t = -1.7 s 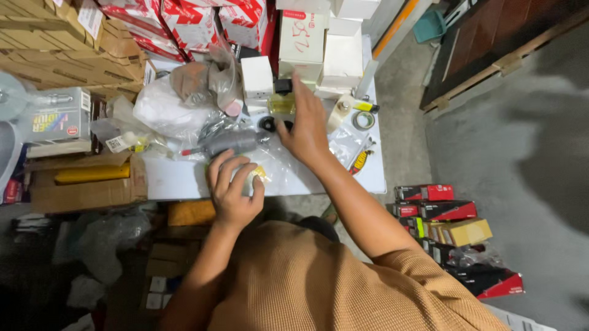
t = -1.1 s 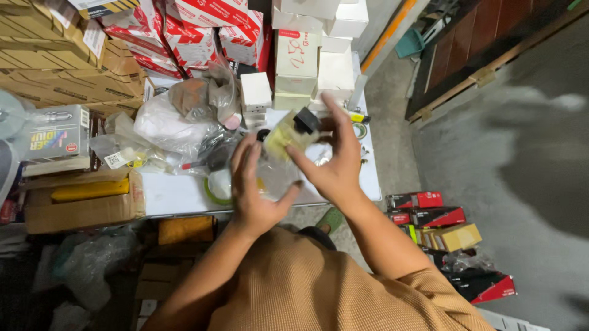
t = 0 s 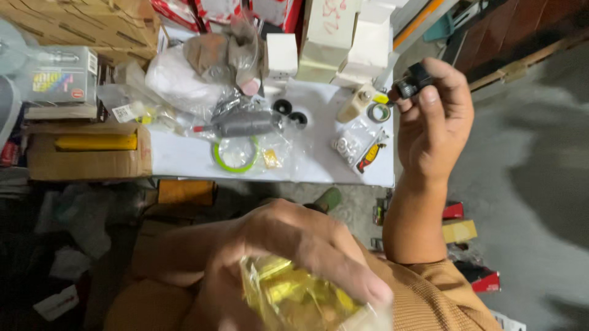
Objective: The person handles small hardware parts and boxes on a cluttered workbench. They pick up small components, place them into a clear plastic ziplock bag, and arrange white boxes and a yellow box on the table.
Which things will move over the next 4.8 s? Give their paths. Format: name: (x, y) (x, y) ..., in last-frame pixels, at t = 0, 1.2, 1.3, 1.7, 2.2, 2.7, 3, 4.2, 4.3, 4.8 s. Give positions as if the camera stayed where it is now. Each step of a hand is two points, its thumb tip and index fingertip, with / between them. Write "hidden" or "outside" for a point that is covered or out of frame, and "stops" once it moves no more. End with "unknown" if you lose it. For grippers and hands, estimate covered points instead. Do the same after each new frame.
yellow glass perfume bottle: (304, 299) (308, 165) (309, 165) (308, 161) (301, 165) (332, 158) (346, 104) (372, 96) (373, 94) (385, 89)
black square perfume cap: (414, 81) (372, 134) (365, 134) (348, 137) (332, 150) (338, 143) (356, 87) (378, 86) (379, 85) (389, 81)
cream perfume bottle: (355, 104) (355, 104) (355, 104) (355, 104) (355, 104) (355, 104) (355, 104) (378, 112) (379, 111) (387, 106)
left hand: outside/(355, 282) (314, 183)/(298, 133) (315, 180)/(297, 130) (320, 174)/(300, 120) (282, 151)/(306, 135) (323, 174)/(320, 137) (351, 119)/(341, 90) (374, 130)/(358, 85) (377, 126)/(363, 83) (382, 119)/(378, 83)
right hand: (430, 90)/(430, 73) (389, 146)/(388, 115) (380, 146)/(376, 115) (355, 150)/(354, 122) (313, 177)/(322, 139) (343, 174)/(355, 141) (420, 116)/(435, 93) (419, 127)/(423, 118) (419, 123)/(421, 112) (406, 87)/(414, 65)

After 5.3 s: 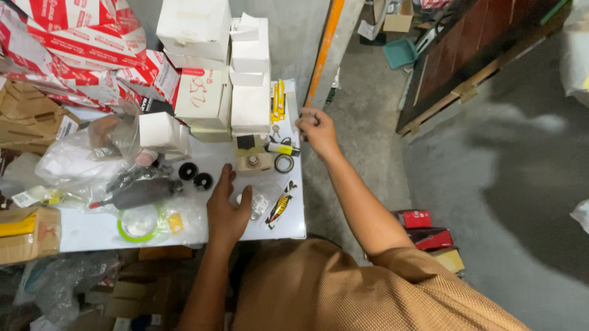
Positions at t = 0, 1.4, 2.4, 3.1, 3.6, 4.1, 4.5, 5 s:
yellow lighter with black end: (283, 149) (310, 124) (289, 106) stops
small bundled black cable: (279, 141) (279, 141) (279, 141) (290, 140) (294, 98) (287, 102) (292, 96) (378, 103)
left hand: (249, 188)/(226, 164) (246, 197)/(233, 181) (244, 201)/(233, 187) (242, 203)/(233, 191) (242, 203)/(231, 191) (243, 201)/(233, 189) (244, 200)/(235, 189) (254, 202)/(246, 189)
right hand: (299, 122)/(302, 111) (315, 135)/(314, 130) (293, 107)/(296, 106) (293, 146)/(292, 136) (296, 108)/(301, 104) (302, 104)/(298, 103) (302, 104)/(302, 102) (383, 113)/(378, 111)

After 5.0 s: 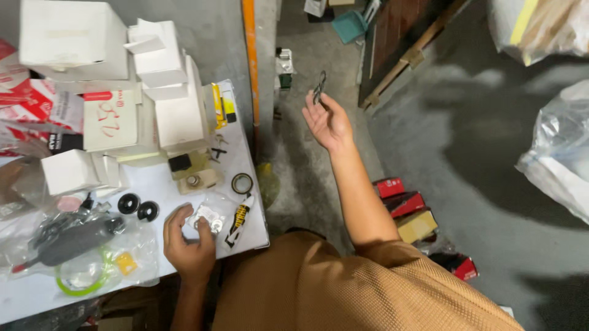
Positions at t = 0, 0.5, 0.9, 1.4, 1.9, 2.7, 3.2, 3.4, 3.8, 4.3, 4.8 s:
small bundled black cable: (319, 87) (324, 113) hidden hidden hidden hidden hidden hidden hidden hidden hidden
small metallic tape roll: (242, 183) (242, 183) (242, 183) (242, 183) (242, 183) (234, 187) (238, 155) (229, 141) (236, 141) (224, 136) (239, 142)
left hand: (201, 220)/(188, 209) (203, 220)/(191, 209) (204, 218)/(193, 208) (206, 221)/(195, 211) (201, 220)/(188, 207) (208, 240)/(180, 225) (198, 249)/(175, 240) (201, 248)/(173, 236) (200, 249)/(172, 233) (202, 244)/(177, 229) (207, 237)/(176, 221)
right hand: (325, 98)/(320, 96) (334, 107)/(325, 101) (334, 210)/(328, 216) (404, 33)/(387, 25) (320, 175)/(311, 176) (237, 201)/(226, 181) (245, 157)/(240, 149) (238, 148)/(236, 133) (238, 149)/(239, 133) (228, 148)/(224, 133) (246, 150)/(245, 144)

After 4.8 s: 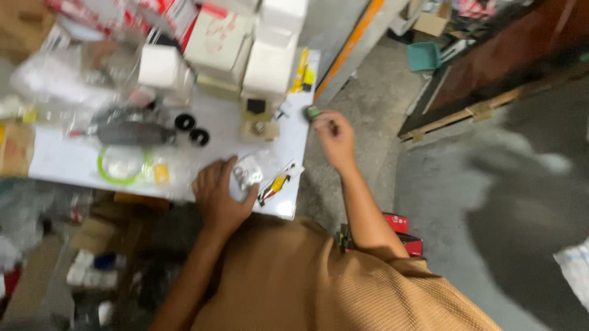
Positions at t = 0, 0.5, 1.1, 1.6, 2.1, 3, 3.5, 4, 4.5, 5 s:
small metallic tape roll: (312, 114) (324, 156) (283, 174) (251, 195) (247, 215) (294, 211) (286, 211) (288, 211) (291, 207) (284, 207)
clear ziplock bag of small metal parts: (249, 171) (246, 176) (242, 174) (210, 190) (221, 214) (288, 180) (278, 187) (277, 188) (277, 185) (277, 179)
black rubber ring: (185, 122) (185, 122) (185, 122) (185, 122) (185, 122) (185, 122) (185, 122) (184, 119) (191, 129) (198, 139)
clear bag with green ring and yellow part: (122, 163) (122, 163) (122, 163) (122, 163) (122, 163) (109, 165) (79, 158) stops
left hand: (253, 185)/(236, 157) (248, 184)/(241, 158) (243, 195)/(222, 168) (207, 213)/(185, 183) (196, 216)/(202, 208) (172, 170)/(175, 146) (162, 174)/(154, 152) (171, 136)/(183, 117) (180, 135)/(184, 127) (186, 141)/(200, 127)
right hand: (318, 124)/(319, 118) (340, 147)/(324, 148) (265, 174)/(264, 169) (221, 194)/(220, 188) (221, 214)/(226, 209) (300, 191)/(299, 193) (287, 196)/(285, 195) (285, 197)/(284, 195) (288, 193)/(287, 191) (287, 189)/(285, 190)

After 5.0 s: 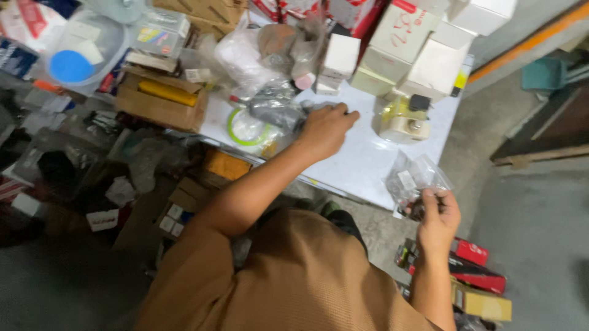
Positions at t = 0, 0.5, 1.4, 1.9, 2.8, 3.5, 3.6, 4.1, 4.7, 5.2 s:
yellow glass perfume bottle: (407, 107) (407, 107) (407, 107) (407, 107) (407, 107) (408, 112) (409, 115) (470, 46) (464, 30) (464, 30)
black square perfume cap: (420, 103) (420, 103) (420, 103) (420, 103) (420, 103) (417, 109) (418, 112) (490, 33) (481, 15) (481, 15)
cream perfume bottle: (406, 128) (406, 128) (406, 128) (406, 128) (406, 128) (405, 132) (409, 134) (463, 69) (446, 61) (446, 61)
small metallic tape roll: (419, 209) (425, 208) (450, 188) (496, 204) (485, 182) (436, 150) (437, 151) (485, 99) (476, 83) (483, 108)
clear ziplock bag of small metal parts: (414, 179) (438, 184) (451, 177) stops
black rubber ring: (346, 129) (355, 140) (375, 156) (406, 134) (453, 101) stops
black rubber ring: hidden hidden (375, 161) (405, 137) (446, 104) stops
left hand: (339, 129)/(354, 118) (357, 148)/(367, 133) (385, 170)/(392, 151) (469, 107)/(471, 103) (393, 137)/(381, 104) (401, 144)/(397, 98) (407, 149)/(405, 102) (455, 90)/(460, 29) (442, 66)/(455, 31) (411, 84)/(416, 49)
right hand: (427, 191)/(423, 192) (426, 194)/(422, 192) (438, 172)/(441, 167) (492, 189)/(488, 188) (480, 168)/(473, 164) (416, 147)/(435, 112) (416, 151)/(434, 115) (461, 90)/(492, 54) (450, 76)/(483, 44) (461, 93)/(484, 85)

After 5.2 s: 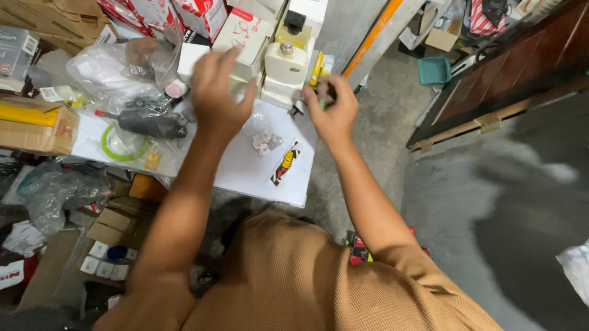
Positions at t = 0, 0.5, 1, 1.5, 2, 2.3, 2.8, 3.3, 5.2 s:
small metallic tape roll: (327, 99) (313, 156) (301, 158) (306, 167) (300, 162) (300, 161) (286, 159) (288, 160) (145, 129)
clear ziplock bag of small metal parts: (264, 135) (258, 128) (245, 128) (253, 137) (251, 126) stops
yellow and black glue tube packet: (286, 163) (286, 163) (285, 164) (287, 164) (284, 161) (283, 162) (274, 162) (273, 162) (190, 150)
left hand: (252, 83)/(238, 51) (254, 129)/(250, 128) (233, 124)/(236, 127) (241, 137)/(240, 123) (200, 80)/(193, 31) (193, 90)/(162, 48) (169, 55)/(169, 48) (212, 15)/(195, 26) outside
right hand: (307, 88)/(322, 80) (307, 159)/(307, 141) (296, 155)/(300, 143) (303, 160)/(304, 159) (298, 156)/(299, 155) (299, 156)/(299, 155) (287, 152)/(289, 153) (289, 154)/(290, 154) outside

